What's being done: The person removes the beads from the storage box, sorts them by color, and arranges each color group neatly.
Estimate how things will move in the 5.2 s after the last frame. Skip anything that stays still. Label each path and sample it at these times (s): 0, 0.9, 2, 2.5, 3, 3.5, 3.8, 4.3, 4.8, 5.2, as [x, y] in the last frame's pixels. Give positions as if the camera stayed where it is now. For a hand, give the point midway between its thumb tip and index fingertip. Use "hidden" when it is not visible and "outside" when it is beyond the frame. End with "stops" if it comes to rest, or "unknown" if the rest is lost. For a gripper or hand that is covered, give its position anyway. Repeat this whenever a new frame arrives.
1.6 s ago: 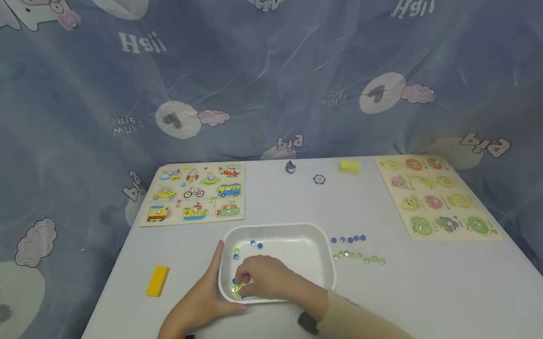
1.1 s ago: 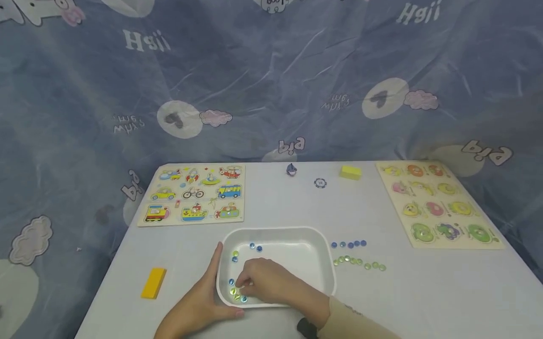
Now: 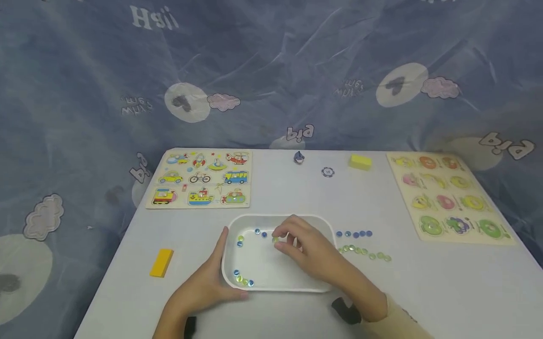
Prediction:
green glass bead: [276, 240] [401, 245] [394, 257] stops
right hand: [280, 243] [408, 246] [400, 260] [401, 256] [343, 241] [266, 264] [255, 271] [257, 279] stops

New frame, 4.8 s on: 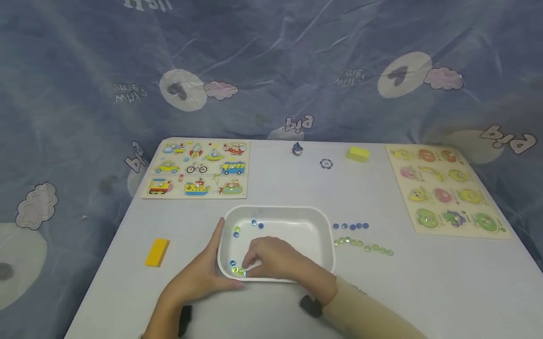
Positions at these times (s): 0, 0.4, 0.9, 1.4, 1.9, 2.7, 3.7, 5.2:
blue glass bead: [246, 273] [245, 269] [259, 233] [329, 216] [373, 226] stops
green glass bead: [241, 272] [241, 272] [241, 272] [241, 272] [241, 272] [241, 272] [241, 272] [285, 222]
right hand: [250, 274] [250, 270] [264, 237] [334, 219] [381, 224] [380, 221] [247, 269] [291, 226]

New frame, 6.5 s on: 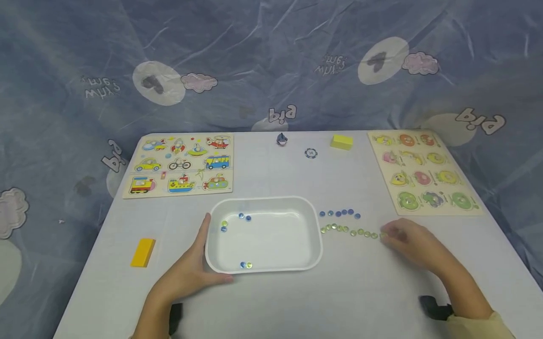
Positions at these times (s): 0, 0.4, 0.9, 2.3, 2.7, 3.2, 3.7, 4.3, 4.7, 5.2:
green glass bead: [249, 265] [249, 265] [249, 265] [233, 265] [233, 240] [300, 213] [390, 227] [391, 237] stops
right hand: [388, 235] [352, 220] [264, 244] [241, 269] [240, 243] [305, 214] [396, 225] [398, 235] [396, 226] [316, 221]

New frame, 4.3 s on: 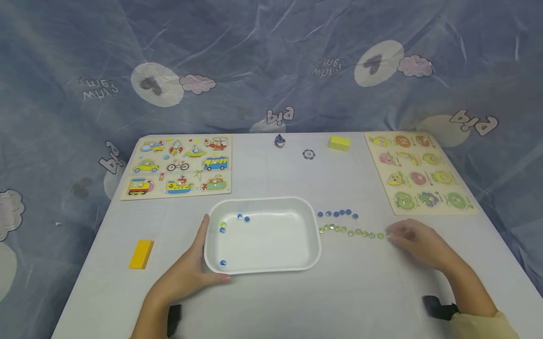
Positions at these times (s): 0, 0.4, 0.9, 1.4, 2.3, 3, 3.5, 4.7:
blue glass bead: [223, 263] [223, 263] [223, 263] [223, 263] [222, 263] [263, 235] [364, 200] [363, 216]
right hand: [395, 235] [393, 226] [315, 221] [243, 254] [228, 268] [269, 238] [367, 201] [303, 212]

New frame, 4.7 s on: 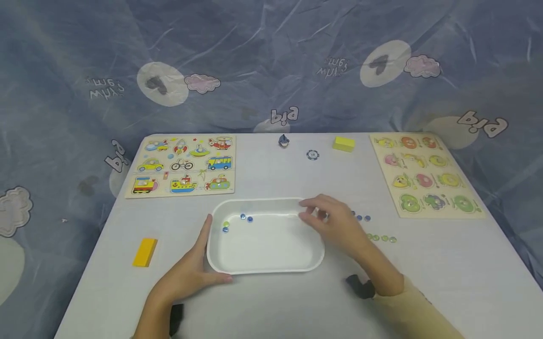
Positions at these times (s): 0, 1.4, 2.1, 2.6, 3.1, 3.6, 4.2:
blue glass bead: [226, 230] [226, 230] [225, 229] [222, 233] [257, 215] [366, 205] [374, 216]
right hand: [306, 213] [242, 213] [232, 232] [228, 237] [264, 218] [371, 209] [382, 221]

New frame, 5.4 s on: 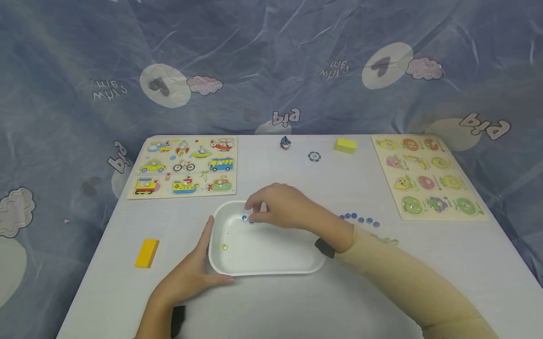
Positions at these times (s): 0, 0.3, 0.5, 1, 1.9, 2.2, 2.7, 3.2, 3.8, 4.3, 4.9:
blue glass bead: [251, 220] [250, 219] [250, 218] [252, 220] [264, 210] [339, 198] [392, 213] [386, 223] stops
right hand: [255, 216] [251, 219] [252, 222] [255, 227] [269, 214] [344, 202] [396, 217] [390, 225] [317, 196] [248, 216] [252, 222]

